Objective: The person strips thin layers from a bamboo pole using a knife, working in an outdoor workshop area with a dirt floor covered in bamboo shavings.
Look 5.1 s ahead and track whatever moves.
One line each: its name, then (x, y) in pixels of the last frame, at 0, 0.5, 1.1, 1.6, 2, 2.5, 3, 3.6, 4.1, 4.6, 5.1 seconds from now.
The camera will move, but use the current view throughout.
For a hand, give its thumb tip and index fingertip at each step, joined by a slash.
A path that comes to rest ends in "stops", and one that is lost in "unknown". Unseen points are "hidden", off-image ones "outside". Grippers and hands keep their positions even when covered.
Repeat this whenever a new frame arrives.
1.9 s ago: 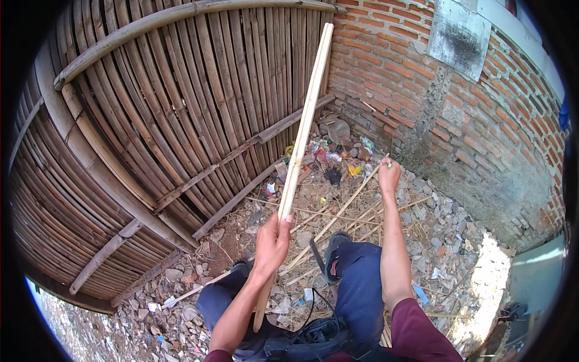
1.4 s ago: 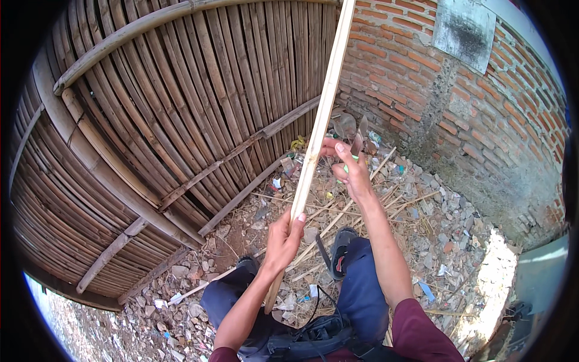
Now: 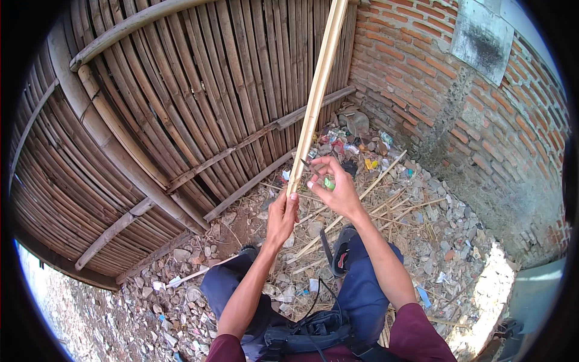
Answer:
long pale bamboo strip: (303, 149) (300, 155) (299, 162) (304, 165) (299, 163) (299, 165) (308, 169) (318, 174) (316, 166) (313, 165) (311, 163)
knife with green handle: (319, 175) (302, 177) (300, 189) (307, 192) (305, 185) (302, 185) (305, 182) (353, 149) (318, 185) (313, 186) (312, 181)
left hand: (294, 192)/(298, 204) (292, 193)/(296, 206) (288, 193)/(292, 218) stops
right hand: (311, 183)/(314, 165) (308, 186)/(313, 175) (306, 197)/(308, 190) (318, 192)/(313, 186) (320, 188)/(315, 185) (313, 186)/(309, 183) (313, 177)/(313, 175) (349, 155)/(348, 151) (321, 182)/(320, 181) (316, 185)/(315, 183) (318, 181)/(316, 178)

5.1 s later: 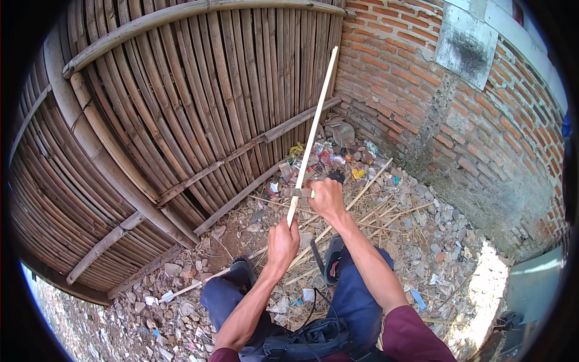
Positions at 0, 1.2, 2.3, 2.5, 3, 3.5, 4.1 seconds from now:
long pale bamboo strip: (301, 175) (329, 174) (329, 180) (304, 174) (306, 173) (306, 176) (313, 175)
knife with green handle: (303, 192) (346, 145) (419, 133) (390, 139) (311, 194) (306, 205) (320, 180)
left hand: (294, 219)/(292, 222) (310, 227)/(304, 231) (311, 225)/(304, 231) (294, 215)/(291, 223) (293, 212)/(292, 233) (296, 213)/(295, 228) (302, 212)/(301, 226)
right hand: (309, 192)/(307, 189) (356, 146)/(355, 143) (414, 138)/(415, 140) (388, 146)/(387, 148) (316, 192)/(313, 189) (310, 203)/(312, 201) (322, 181)/(322, 176)

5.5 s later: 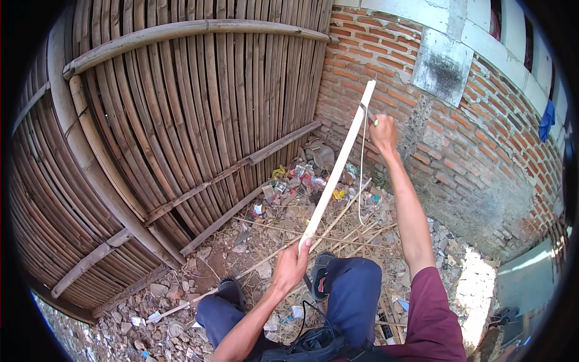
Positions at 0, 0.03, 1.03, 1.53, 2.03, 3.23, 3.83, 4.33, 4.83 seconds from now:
long pale bamboo strip: (328, 190) (330, 190) (295, 191) (292, 194) (293, 195) (294, 191) (300, 192) (301, 193) (305, 195)
knife with green handle: (370, 115) (373, 113) (363, 163) (294, 210) (292, 215) (294, 208) (316, 181) (352, 172) (310, 193)
left hand: (308, 241)/(307, 249) (309, 241)/(307, 248) (288, 228)/(286, 231) (286, 228)/(284, 228) (287, 231)/(283, 232) (289, 227)/(285, 230) (294, 232)/(290, 236) stops
right hand: (374, 123)/(373, 123) (377, 120)/(375, 120) (360, 170)/(358, 174) (303, 212)/(300, 209) (300, 215)/(300, 211) (297, 205)/(300, 204) (324, 180)/(323, 178) (350, 174)/(346, 179) (316, 196)/(312, 191)

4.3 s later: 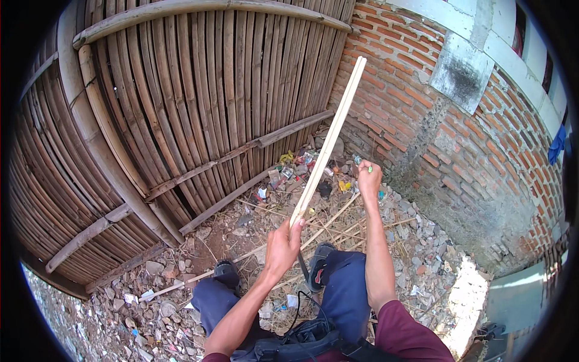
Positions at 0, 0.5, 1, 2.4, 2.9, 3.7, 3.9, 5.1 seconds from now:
long pale bamboo strip: (313, 181) (317, 184) (320, 184) (314, 181) (339, 190) (312, 177) (310, 183) (289, 192)
knife with green handle: (365, 165) (321, 182) (333, 170) (330, 154) (387, 121) (341, 165) (336, 166) (286, 212)
left hand: (301, 223)/(298, 224) (303, 225)/(299, 226) (306, 226)/(302, 224) (300, 224)/(298, 222) (311, 239)/(308, 240) (298, 217)/(288, 238) (297, 217)/(286, 237) (282, 221)/(279, 224)
right hand: (363, 167)/(359, 171) (327, 185)/(324, 180) (332, 166)/(333, 164) (332, 146)/(340, 149) (383, 121)/(385, 126) (326, 180)/(306, 163) (314, 176)/(304, 174) (301, 215)/(296, 212)

